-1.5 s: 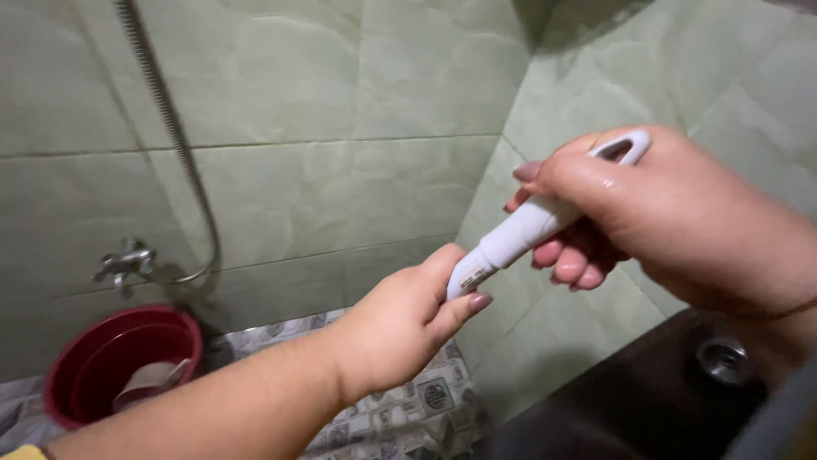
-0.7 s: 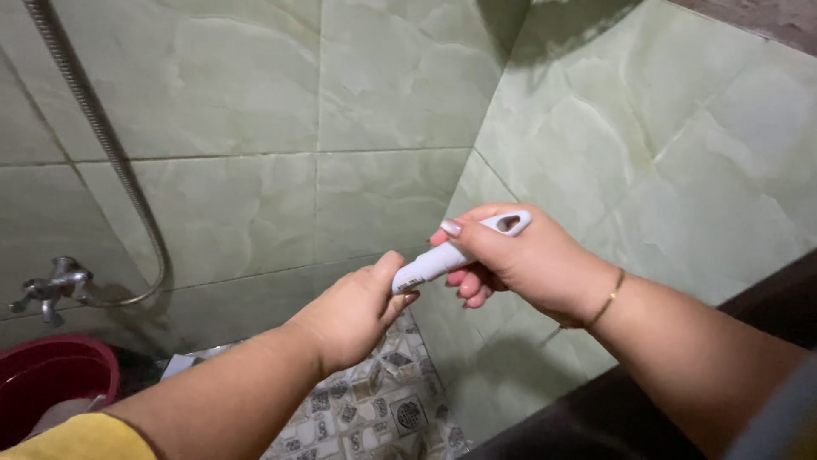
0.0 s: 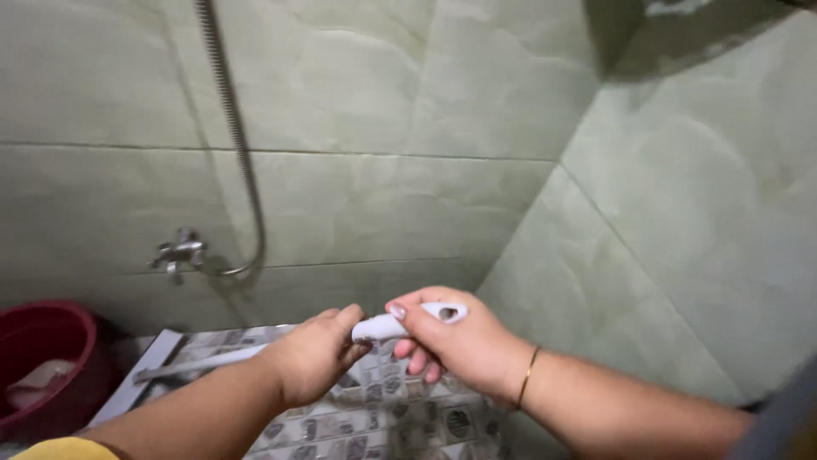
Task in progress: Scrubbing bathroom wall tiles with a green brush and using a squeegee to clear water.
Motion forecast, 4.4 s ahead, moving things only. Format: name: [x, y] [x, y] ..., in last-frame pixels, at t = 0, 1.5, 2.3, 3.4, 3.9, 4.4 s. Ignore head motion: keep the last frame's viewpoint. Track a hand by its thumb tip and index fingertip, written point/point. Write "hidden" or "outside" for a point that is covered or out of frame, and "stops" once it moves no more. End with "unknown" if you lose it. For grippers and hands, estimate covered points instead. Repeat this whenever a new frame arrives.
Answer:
white long-handled squeegee brush: [262, 353] [380, 335] [405, 325] [276, 444] [283, 411] [322, 394]
left hand: [370, 346]/[357, 337] outside outside outside outside/[151, 388] [232, 444]/[227, 357]
right hand: [394, 306]/[390, 318] [525, 239]/[522, 258] [562, 215]/[557, 221] [442, 434]/[463, 439] [467, 424]/[462, 409] [504, 406]/[501, 393]

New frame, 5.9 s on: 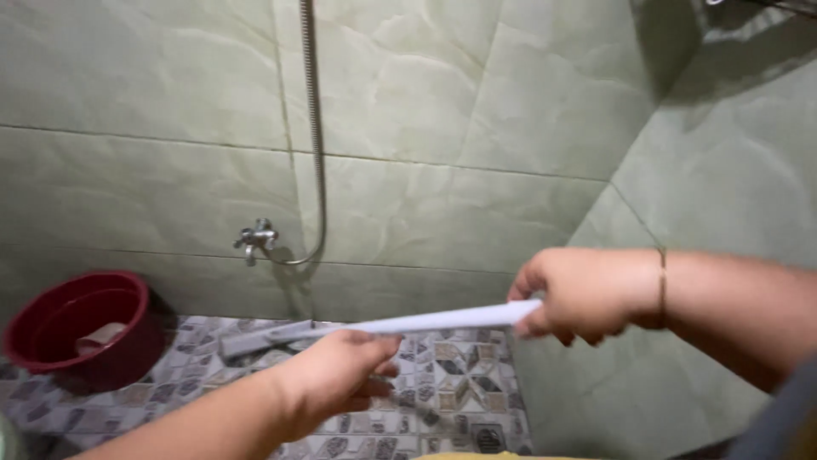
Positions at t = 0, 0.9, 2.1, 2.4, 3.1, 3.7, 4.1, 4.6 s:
white long-handled squeegee brush: [389, 326] [466, 354] [472, 282] [478, 299] [378, 291] [338, 287] [339, 303] [355, 321]
left hand: [397, 338]/[400, 355] [459, 323]/[481, 350] [473, 265]/[482, 297] [474, 286]/[475, 309] [371, 277]/[389, 297] [324, 248]/[353, 280] [322, 266]/[350, 287] [367, 341]/[349, 310]
right hand: [519, 335]/[517, 332] [556, 381]/[546, 382] [577, 238]/[553, 294] [569, 274]/[586, 329] [356, 271]/[379, 281] [301, 255]/[328, 266] [314, 282]/[338, 287] [334, 298]/[364, 312]

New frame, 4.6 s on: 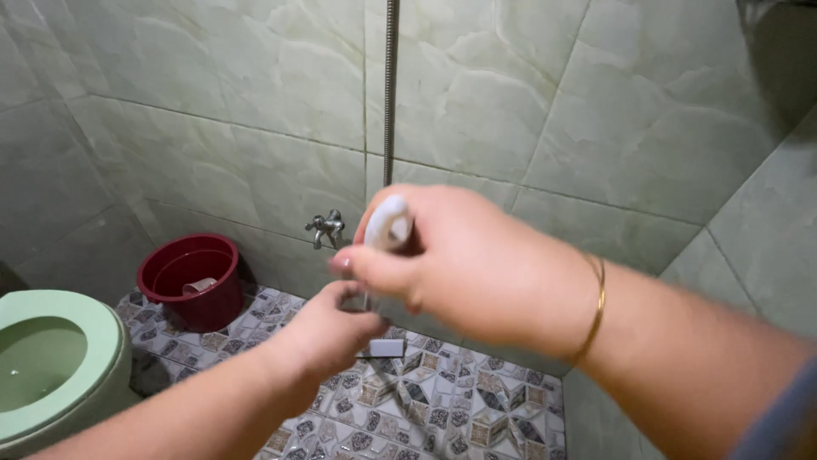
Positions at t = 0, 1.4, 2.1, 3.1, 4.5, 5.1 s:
white long-handled squeegee brush: [370, 294] [448, 291] [407, 288] [408, 274] [367, 229] [442, 328]
left hand: [387, 319]/[380, 289] [467, 327]/[437, 328] [405, 317]/[411, 316] [417, 296]/[414, 302] [390, 254]/[381, 251] [461, 344]/[446, 350]
right hand: [335, 258]/[362, 277] [468, 241]/[501, 234] [437, 268]/[425, 279] [407, 258]/[417, 266] [352, 214]/[370, 212] [470, 363]/[463, 326]

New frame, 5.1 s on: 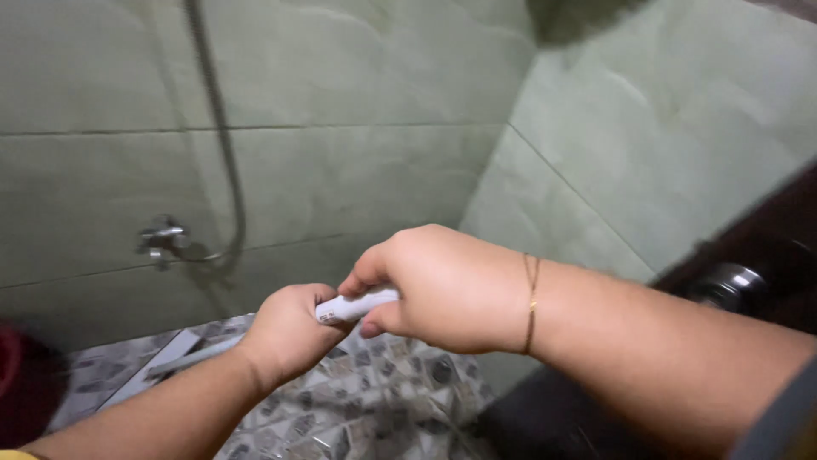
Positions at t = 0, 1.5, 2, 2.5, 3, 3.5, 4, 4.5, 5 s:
white long-handled squeegee brush: [327, 312] [434, 361] [551, 331] [415, 345] [398, 321] [599, 383] [555, 370] [388, 345] [520, 376]
left hand: [350, 320]/[338, 332] [426, 380]/[424, 380] [539, 360]/[533, 361] [414, 367]/[414, 364] [403, 342]/[401, 342] [580, 405]/[568, 403] [541, 386]/[530, 388] [397, 364]/[400, 361] [509, 386]/[502, 392]
right hand: [367, 328]/[347, 299] [507, 394]/[490, 369] [620, 340]/[628, 322] [478, 387]/[459, 350] [457, 330]/[440, 314] [723, 445]/[687, 425] [638, 431]/[595, 396] [458, 365]/[426, 339] [621, 420]/[585, 396]

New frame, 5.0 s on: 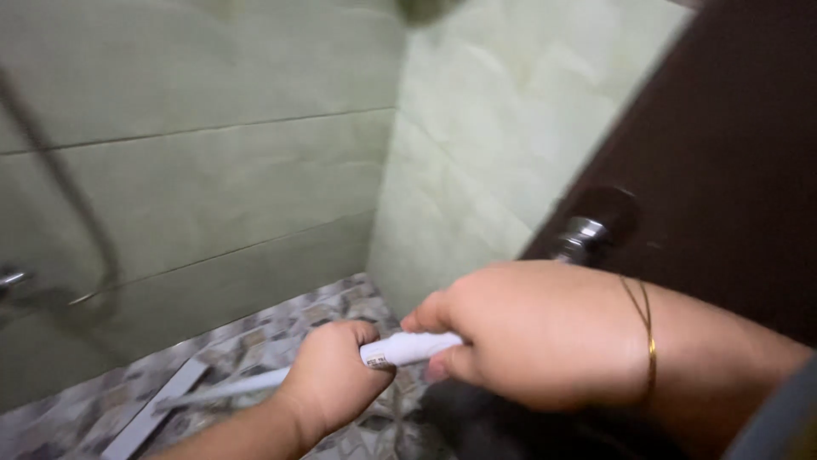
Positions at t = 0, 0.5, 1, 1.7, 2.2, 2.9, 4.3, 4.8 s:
white long-handled squeegee brush: [373, 355] [497, 365] [329, 348] [287, 348] [376, 326] [145, 393] [382, 331] [264, 372]
left hand: [382, 366]/[377, 374] [499, 391]/[486, 383] [344, 365]/[351, 356] [309, 361]/[309, 362] [381, 342]/[374, 345] [206, 395]/[203, 386] [396, 370]/[401, 347] [303, 380]/[299, 359]
right hand: [435, 376]/[414, 361] [533, 406]/[553, 409] [359, 394]/[342, 359] [307, 347]/[320, 339] [362, 350]/[429, 360] [124, 450]/[147, 411] [385, 360]/[431, 385] [235, 443]/[302, 417]

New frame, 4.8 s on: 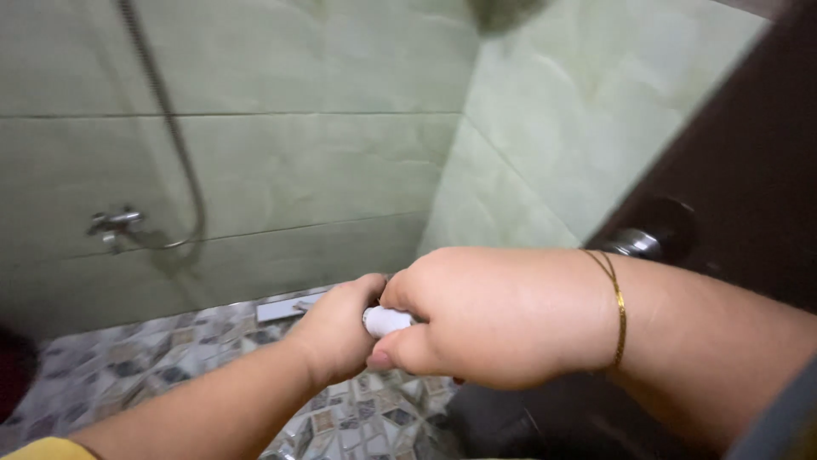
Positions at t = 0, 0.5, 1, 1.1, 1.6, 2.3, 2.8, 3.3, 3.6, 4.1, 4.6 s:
white long-handled squeegee brush: [375, 321] [133, 312] outside outside outside outside outside outside outside outside outside
left hand: [393, 339]/[390, 321] [189, 320]/[176, 316] outside outside outside outside outside outside outside outside outside
right hand: [373, 362]/[421, 358] [111, 316]/[131, 304] outside outside outside outside unknown

